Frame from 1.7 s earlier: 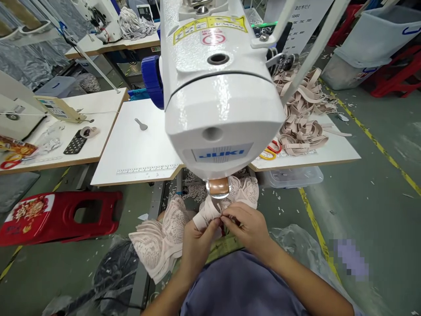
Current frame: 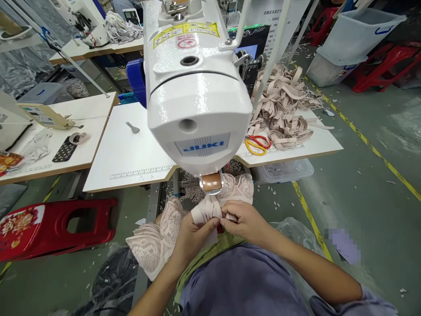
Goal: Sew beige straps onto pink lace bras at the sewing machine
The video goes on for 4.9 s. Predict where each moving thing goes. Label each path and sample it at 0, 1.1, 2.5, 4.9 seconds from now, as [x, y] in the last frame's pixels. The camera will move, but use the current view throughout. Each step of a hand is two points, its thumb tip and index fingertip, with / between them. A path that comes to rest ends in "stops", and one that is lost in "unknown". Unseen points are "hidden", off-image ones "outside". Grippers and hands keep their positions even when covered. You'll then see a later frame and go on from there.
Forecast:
pink lace bra: [227, 195] [227, 191] [206, 192] hidden
beige strap: [227, 216] [235, 211] [218, 183] hidden
left hand: [221, 217]/[221, 218] [226, 217]/[223, 227] [211, 208]/[214, 186] [214, 204]/[215, 184]
right hand: [222, 219]/[223, 223] [229, 217]/[227, 213] [219, 183]/[226, 183] unknown

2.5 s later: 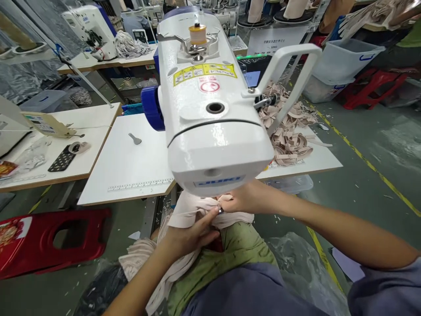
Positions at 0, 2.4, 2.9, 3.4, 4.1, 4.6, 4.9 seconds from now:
pink lace bra: [210, 212] hidden [229, 218] [217, 213] [244, 211] [233, 212] [234, 209]
beige strap: [222, 202] hidden hidden hidden hidden [220, 222] [222, 223]
left hand: [215, 228]/[219, 206] [217, 223]/[218, 202] [216, 221]/[212, 200] [215, 222]/[203, 196] [235, 258]/[239, 235] [225, 224]/[225, 238] [221, 224]/[224, 239]

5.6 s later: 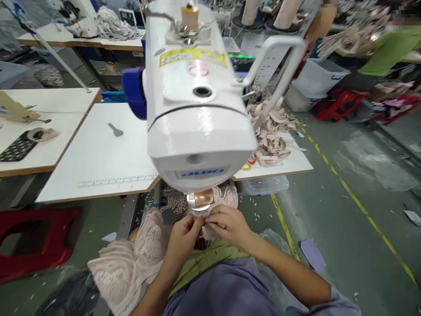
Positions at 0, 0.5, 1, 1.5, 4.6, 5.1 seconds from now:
pink lace bra: [220, 200] [220, 209] [212, 212] [209, 215] [198, 212] [199, 215]
red and yellow scissors: [249, 162] [243, 160] [241, 246] [228, 242] hidden hidden
beige strap: [204, 219] [195, 220] [195, 219] [194, 224] hidden hidden
left hand: [206, 216]/[200, 234] [198, 218]/[198, 233] [196, 216]/[199, 228] [196, 224]/[197, 235] [203, 223]/[200, 197] [202, 224]/[201, 202]
right hand: [215, 207]/[209, 209] [237, 160]/[240, 152] [248, 245]/[238, 232] [233, 244]/[224, 232] unknown

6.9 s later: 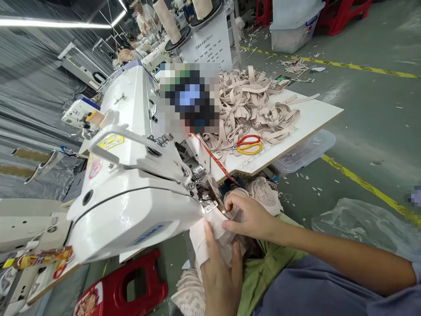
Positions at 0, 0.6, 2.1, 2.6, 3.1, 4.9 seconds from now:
pink lace bra: [234, 224] [259, 225] [271, 234] [249, 204] [245, 210] [245, 210]
beige strap: hidden [259, 227] [303, 205] hidden hidden hidden
pile of beige straps: [250, 105] [250, 105] [250, 105] [250, 105] [239, 106] [242, 113]
left hand: [228, 244]/[204, 222] [265, 278]/[258, 251] unknown
right hand: [222, 224]/[228, 213] [264, 231]/[264, 238] [326, 237]/[298, 229] [219, 119]/[216, 110] [240, 109]/[240, 109] [252, 128]/[256, 129]

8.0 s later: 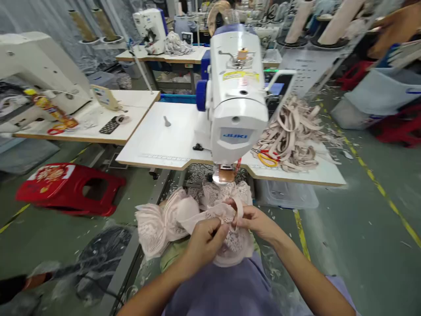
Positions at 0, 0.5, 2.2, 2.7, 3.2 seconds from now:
pink lace bra: [216, 230] [260, 226] [225, 196] [226, 195] [226, 192]
beige strap: [238, 209] [283, 204] hidden hidden hidden
left hand: [226, 222]/[213, 240] [248, 198]/[247, 208] [225, 179]/[231, 183] [226, 177]/[229, 178] [219, 180]/[225, 180]
right hand: [235, 225]/[233, 229] [278, 200]/[273, 209] unknown

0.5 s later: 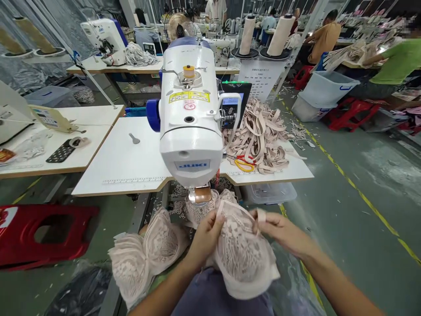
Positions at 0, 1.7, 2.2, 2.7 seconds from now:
pink lace bra: [242, 250] [201, 223] [201, 223] [201, 218]
left hand: [228, 216]/[229, 226] [201, 200]/[209, 202] [202, 198]/[206, 196] [195, 202]/[202, 200]

